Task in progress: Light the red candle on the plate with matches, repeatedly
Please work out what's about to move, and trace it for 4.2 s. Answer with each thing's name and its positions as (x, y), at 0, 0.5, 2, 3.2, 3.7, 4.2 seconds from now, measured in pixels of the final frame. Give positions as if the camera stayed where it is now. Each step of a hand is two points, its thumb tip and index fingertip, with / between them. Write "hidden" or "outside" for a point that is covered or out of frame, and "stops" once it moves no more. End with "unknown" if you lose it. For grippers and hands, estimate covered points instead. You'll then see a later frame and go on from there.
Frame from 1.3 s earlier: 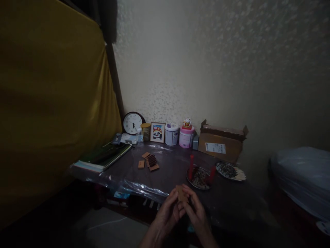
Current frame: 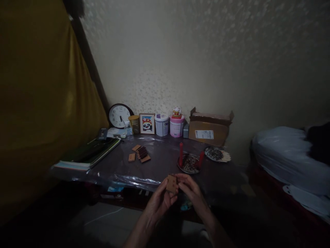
small brown matchbox: (172, 185) (177, 192) (175, 197) (175, 201) (173, 195) (170, 189)
left hand: (168, 180)/(173, 179) (173, 185)/(181, 186) (176, 191)/(179, 184) (177, 197)/(182, 192) (173, 190)/(176, 183) (171, 186)/(174, 176)
right hand: (179, 184)/(177, 177) (184, 182)/(182, 185) (181, 186)/(177, 189) (182, 193)/(180, 198) (186, 187)/(182, 186) (184, 183)/(183, 185)

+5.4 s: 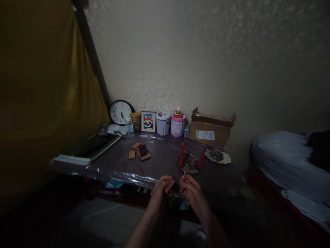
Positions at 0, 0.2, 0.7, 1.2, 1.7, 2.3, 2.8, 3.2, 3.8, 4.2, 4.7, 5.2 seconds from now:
small brown matchbox: (169, 186) (170, 185) (172, 184) (175, 184) (176, 184) (176, 183) (177, 182) (178, 183) (174, 181) (175, 181) (176, 182) (170, 187)
wooden matchstick: (183, 178) (178, 184) (174, 183) hidden hidden (192, 174) (194, 174) (193, 176) (189, 175) (184, 179) (180, 178) (174, 183)
left hand: (170, 181)/(171, 179) (171, 180)/(171, 179) (174, 178)/(174, 178) (178, 185)/(178, 178) (178, 187)/(178, 178) (176, 184)/(176, 178) (176, 186)/(177, 178) (176, 186)/(177, 178) (174, 182)/(175, 177) (174, 181)/(175, 177) (173, 182)/(174, 178) (166, 188)/(168, 184)
right hand: (182, 183)/(182, 181) (179, 183)/(180, 185) (175, 188)/(176, 191) (181, 184)/(183, 186) (183, 184)/(185, 186) (189, 178)/(191, 173) (190, 176)/(194, 171) (190, 177)/(193, 172) (194, 175)/(192, 175) (189, 180)/(187, 179) (186, 181)/(183, 178) (181, 188)/(177, 184)

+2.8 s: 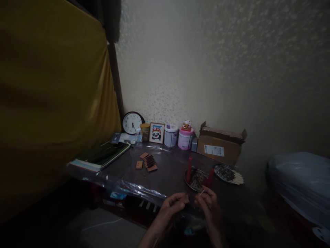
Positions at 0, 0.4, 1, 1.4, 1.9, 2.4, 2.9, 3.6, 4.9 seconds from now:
small brown matchbox: (184, 200) (185, 201) (181, 198) (182, 198) (183, 199) (177, 204) (175, 213) (176, 220) (179, 215)
wooden matchstick: (202, 192) (201, 194) (197, 192) (191, 196) (188, 196) (181, 200) (181, 207) (181, 216) (185, 212)
left hand: (183, 204)/(184, 195) (183, 204)/(184, 195) (181, 199)/(182, 194) (181, 197)/(182, 194) (180, 199)/(181, 195) (173, 205)/(174, 200) (171, 215)/(174, 210) (171, 224)/(174, 218) (174, 219)/(175, 213)
right hand: (198, 195)/(201, 189) (197, 195)/(200, 190) (202, 194)/(200, 194) (196, 198)/(194, 197) (193, 200)/(190, 196) (188, 206)/(185, 201) (188, 215)/(184, 212) (191, 224)/(187, 220) (194, 220)/(190, 218)

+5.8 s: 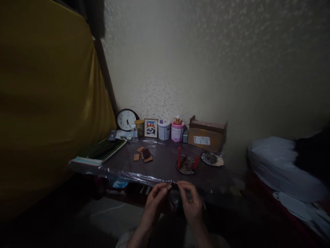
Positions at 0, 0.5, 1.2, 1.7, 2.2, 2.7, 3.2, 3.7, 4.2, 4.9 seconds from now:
small brown matchbox: (169, 187) (169, 186) (169, 187) (167, 187) (168, 186) (167, 187) (163, 188) (154, 193) stops
wooden matchstick: (175, 183) (174, 185) (174, 184) (183, 181) (173, 184) (184, 179) (185, 177) (185, 176) (185, 175) (184, 170)
left hand: (165, 189)/(166, 186) (166, 188)/(166, 185) (165, 189)/(166, 185) (164, 188)/(165, 184) (165, 189)/(165, 184) (165, 189)/(165, 185) (160, 191)/(160, 186) (152, 194)/(153, 190) stops
right hand: (182, 188)/(180, 188) (179, 190)/(176, 189) (180, 188)/(177, 187) (186, 183)/(183, 181) (180, 189)/(177, 187) (187, 182)/(184, 181) (189, 180)/(187, 180) (190, 177)/(188, 178) (189, 176)/(187, 177) (188, 171)/(187, 172)

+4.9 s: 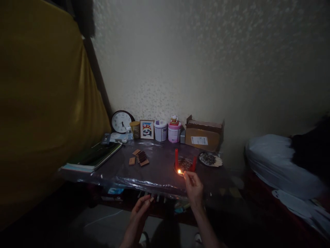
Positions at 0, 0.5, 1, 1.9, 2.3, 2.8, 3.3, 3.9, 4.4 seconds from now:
small brown matchbox: (151, 200) (153, 198) (158, 186) (161, 166) (160, 167) stops
wooden matchstick: (182, 173) (183, 168) (184, 160) (183, 149) (183, 149) (181, 149) stops
left hand: (149, 201)/(150, 197) (149, 199)/(151, 195) (154, 188)/(156, 184) (158, 167)/(160, 164) (156, 169)/(158, 166) stops
right hand: (185, 175)/(185, 175) (187, 169)/(186, 169) (188, 162)/(188, 162) (186, 151)/(187, 151) (186, 151)/(187, 151) (184, 151)/(184, 151) stops

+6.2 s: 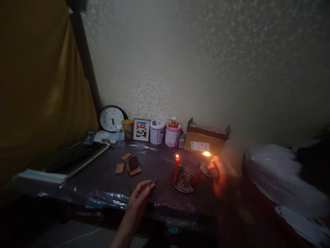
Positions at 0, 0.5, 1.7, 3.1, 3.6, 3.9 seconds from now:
small brown matchbox: (153, 184) (157, 185) (169, 208) (167, 208) stops
wooden matchstick: (209, 156) (225, 164) hidden hidden hidden hidden
left hand: (149, 187)/(151, 182) (153, 187)/(154, 183) (170, 213)/(170, 202) (166, 212)/(166, 202) stops
right hand: (213, 158)/(210, 160) (226, 166)/(225, 166) (172, 210)/(171, 207) (169, 213)/(168, 205) stops

